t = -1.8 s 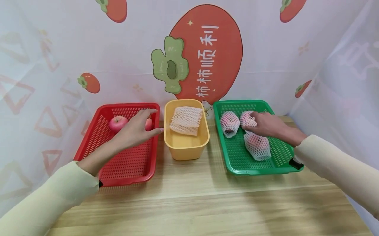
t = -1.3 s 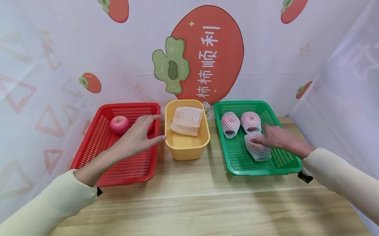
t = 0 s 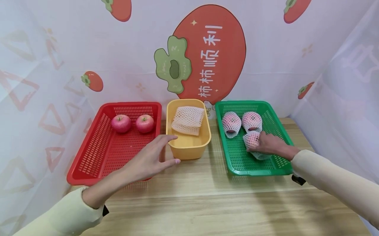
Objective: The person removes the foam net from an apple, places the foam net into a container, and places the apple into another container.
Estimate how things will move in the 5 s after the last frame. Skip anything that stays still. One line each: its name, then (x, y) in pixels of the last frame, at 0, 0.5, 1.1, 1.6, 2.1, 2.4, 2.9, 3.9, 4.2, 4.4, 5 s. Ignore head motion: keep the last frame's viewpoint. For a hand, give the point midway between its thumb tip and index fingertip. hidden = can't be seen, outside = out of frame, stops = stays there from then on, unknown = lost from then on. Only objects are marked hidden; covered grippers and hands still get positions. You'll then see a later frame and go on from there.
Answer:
red apple: (255, 142) (255, 141) (256, 135) (251, 138) (242, 145) (235, 151) (220, 166) (203, 189) (203, 189) stops
white foam net: (256, 145) (256, 143) (256, 137) (251, 139) (240, 145) (234, 151) (217, 166) (202, 189) stops
left hand: (175, 150) (177, 156) (179, 160) (181, 163) (182, 166) (182, 168) (181, 169) (185, 181) (187, 187) (189, 188) (193, 193)
right hand: (254, 144) (254, 143) (255, 139) (249, 141) (240, 146) (233, 151) (215, 166) (202, 189) stops

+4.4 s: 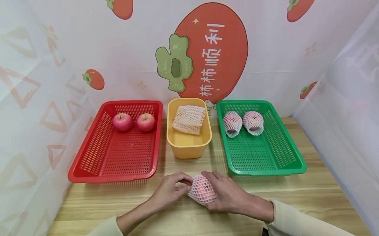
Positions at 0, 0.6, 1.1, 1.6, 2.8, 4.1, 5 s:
red apple: (203, 189) (203, 191) (199, 193) (197, 193) (187, 180) (178, 175) (155, 156)
white foam net: (202, 189) (203, 191) (201, 193) (201, 193) (200, 182) (206, 151) (190, 129)
left hand: (189, 187) (194, 192) (197, 195) (198, 194) (189, 182) (181, 174) (157, 155)
right hand: (203, 190) (201, 191) (197, 191) (197, 191) (205, 181) (209, 147) (194, 126)

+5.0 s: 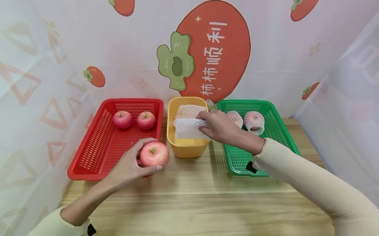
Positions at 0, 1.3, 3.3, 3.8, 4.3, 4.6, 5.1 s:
red apple: (155, 155) (124, 133) (123, 135) stops
white foam net: (190, 128) (186, 135) (189, 137) stops
left hand: (157, 154) (122, 127) (118, 131) unknown
right hand: (194, 125) (185, 130) (233, 120) (230, 126) (228, 126) (227, 126) (228, 122)

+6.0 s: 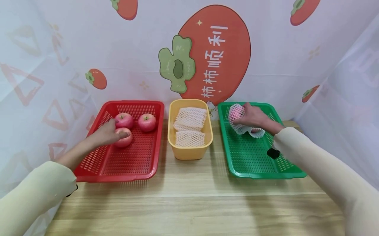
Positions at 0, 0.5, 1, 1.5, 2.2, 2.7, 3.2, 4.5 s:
red apple: (237, 115) (238, 118) (236, 127) (231, 142) (223, 162) (214, 176) (210, 182) (203, 189)
white foam net: (238, 118) (239, 121) (237, 130) (230, 144) (221, 163) (213, 177) (209, 183) (202, 189)
left hand: (120, 129) (126, 130) (134, 136) (138, 140) (147, 146) (160, 155) (176, 172) (185, 182)
right hand: (236, 115) (236, 119) (235, 128) (228, 142) (219, 164) (210, 178) (206, 185) (202, 190)

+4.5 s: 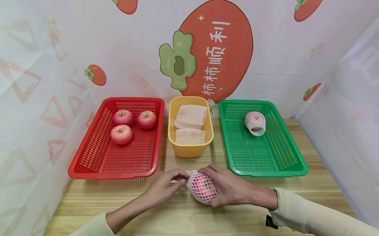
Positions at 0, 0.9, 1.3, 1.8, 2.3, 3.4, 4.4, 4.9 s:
red apple: (204, 187) (202, 190) (201, 191) (198, 190) (196, 189) (190, 185) (187, 182) (176, 168)
white foam net: (203, 187) (201, 190) (202, 191) (201, 191) (200, 191) (201, 184) (215, 156) (211, 137)
left hand: (185, 181) (191, 187) (192, 189) (193, 190) (192, 191) (191, 187) (187, 183) (175, 168)
right hand: (202, 188) (200, 191) (199, 190) (198, 190) (196, 189) (209, 179) (221, 151) (214, 134)

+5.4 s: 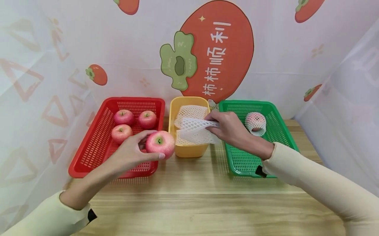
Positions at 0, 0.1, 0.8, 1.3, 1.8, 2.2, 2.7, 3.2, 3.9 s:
red apple: (160, 145) (158, 141) (145, 127) (144, 128) (146, 131) stops
white foam net: (198, 130) (197, 130) (189, 130) (190, 135) stops
left hand: (158, 143) (154, 138) (142, 127) (144, 128) (145, 131) (148, 134) (146, 135) (146, 137) (144, 132)
right hand: (202, 126) (201, 125) (192, 125) (190, 129) (203, 119) (218, 110) (242, 105) (254, 108) (254, 119)

